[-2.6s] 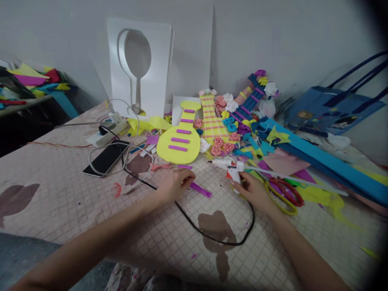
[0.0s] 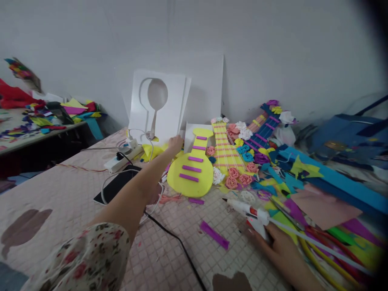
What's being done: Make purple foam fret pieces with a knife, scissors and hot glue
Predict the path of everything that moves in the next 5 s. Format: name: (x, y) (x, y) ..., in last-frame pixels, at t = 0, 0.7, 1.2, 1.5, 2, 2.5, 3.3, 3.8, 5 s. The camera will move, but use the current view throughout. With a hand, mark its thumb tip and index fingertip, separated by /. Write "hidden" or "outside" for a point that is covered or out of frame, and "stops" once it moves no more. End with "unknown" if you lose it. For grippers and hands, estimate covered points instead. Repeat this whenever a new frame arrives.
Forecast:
white hot glue gun: (253, 215) (259, 214) (268, 215) (274, 214) (280, 213) (276, 214) (241, 225) (233, 235) (233, 230)
small yellow foam scrap: hidden (235, 179) (261, 207) (269, 212) (249, 195) (267, 203) (233, 192) (237, 217) (227, 196)
right hand: (251, 232)/(250, 225) (255, 227)/(254, 223) (259, 225)/(264, 233) (262, 225)/(268, 235) (268, 224)/(272, 234) (265, 226)/(269, 233) (254, 239)/(249, 229) (247, 242)/(242, 231) (247, 241)/(244, 235)

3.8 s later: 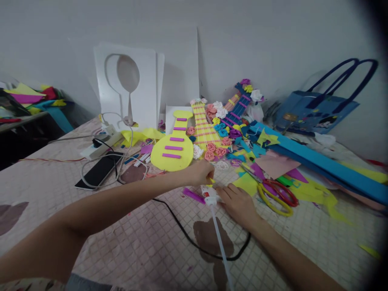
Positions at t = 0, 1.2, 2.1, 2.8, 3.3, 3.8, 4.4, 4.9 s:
white hot glue gun: (209, 195) (209, 191) (208, 195) (210, 197) (211, 197) (210, 196) (212, 197) (232, 176)
small yellow foam scrap: (212, 180) (203, 165) (204, 171) (208, 179) (210, 185) (196, 168) (196, 183) (205, 161)
left hand: (209, 181)/(210, 180) (199, 163)/(202, 164) (202, 174)/(206, 176) (209, 182)/(209, 191) (210, 182)/(208, 188) (192, 169)/(197, 170) (192, 187)/(198, 188) (201, 163)/(206, 159)
right hand: (219, 197)/(216, 191) (220, 196)/(217, 193) (221, 199)/(217, 195) (221, 199)/(216, 193) (222, 200)/(216, 194) (222, 200)/(216, 195) (223, 200)/(217, 196) (225, 186)/(225, 188)

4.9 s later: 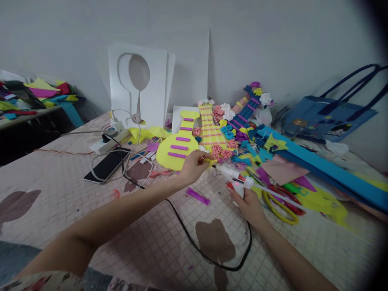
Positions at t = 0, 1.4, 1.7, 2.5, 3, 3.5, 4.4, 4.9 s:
white hot glue gun: (238, 179) (244, 176) (242, 180) (240, 182) (242, 178) (238, 178) (246, 176) (243, 176)
small yellow foam scrap: (210, 162) (226, 173) (225, 179) (223, 176) (222, 174) (223, 172) (231, 177) (232, 174)
left hand: (207, 164)/(212, 160) (225, 175)/(224, 174) (225, 181)/(219, 179) (232, 173)/(239, 180) (225, 176)/(220, 175) (228, 175)/(218, 175) (230, 173)/(224, 175) (234, 175)/(231, 174)
right hand: (230, 189)/(230, 190) (235, 187)/(237, 196) (232, 190)/(235, 200) (231, 189)/(234, 197) (234, 186)/(235, 193) (232, 188)/(233, 191) (237, 184)/(238, 188) (236, 185)/(237, 190)

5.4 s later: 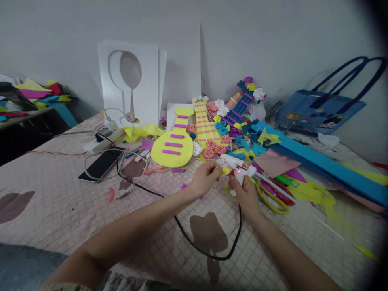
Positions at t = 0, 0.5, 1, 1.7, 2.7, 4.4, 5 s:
white hot glue gun: (241, 169) (237, 170) (240, 169) (237, 170) (238, 170) (245, 175) (232, 170)
small yellow foam scrap: (225, 171) (224, 171) (212, 164) (228, 170) (220, 171) hidden hidden
left hand: (222, 169)/(220, 177) (233, 173)/(226, 173) (218, 167)/(214, 164) (234, 172)/(227, 173) (224, 173)/(217, 171) unknown

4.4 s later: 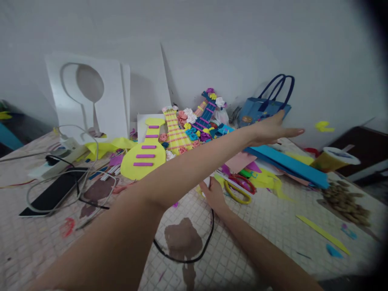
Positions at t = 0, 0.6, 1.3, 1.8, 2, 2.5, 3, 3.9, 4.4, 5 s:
white hot glue gun: (209, 177) (198, 174) (190, 176) (191, 174) (191, 174) (194, 170) (215, 160) (204, 174) (195, 179) (189, 177)
long purple foam strip: (176, 205) (176, 205) (176, 205) (176, 205) (176, 205) (176, 205) (176, 205) (176, 205) (173, 208) (169, 199)
right hand: (201, 180)/(201, 184) (196, 183)/(199, 184) (192, 188)/(196, 182) (207, 180)/(203, 179) (208, 181)/(206, 178) (201, 180)/(205, 175) (221, 168)/(225, 166) (209, 183)/(214, 191) (201, 193)/(210, 202) (194, 188)/(201, 190)

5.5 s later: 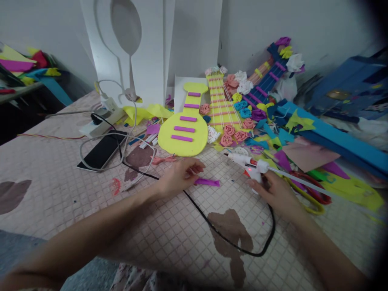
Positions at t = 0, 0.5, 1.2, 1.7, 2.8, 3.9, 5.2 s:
long purple foam strip: (207, 182) (207, 182) (207, 182) (205, 182) (211, 176) stops
left hand: (198, 177)/(204, 170) (198, 172)/(197, 170) (200, 174)/(200, 174) (195, 167)/(190, 175) (207, 175)/(205, 174) (212, 182)/(205, 176) (206, 173)/(206, 172)
right hand: (249, 181)/(250, 176) (272, 193)/(277, 188) (230, 169)/(208, 183) (220, 184)/(216, 177) (214, 182)/(211, 176) (217, 180)/(216, 177) (219, 183)/(217, 183)

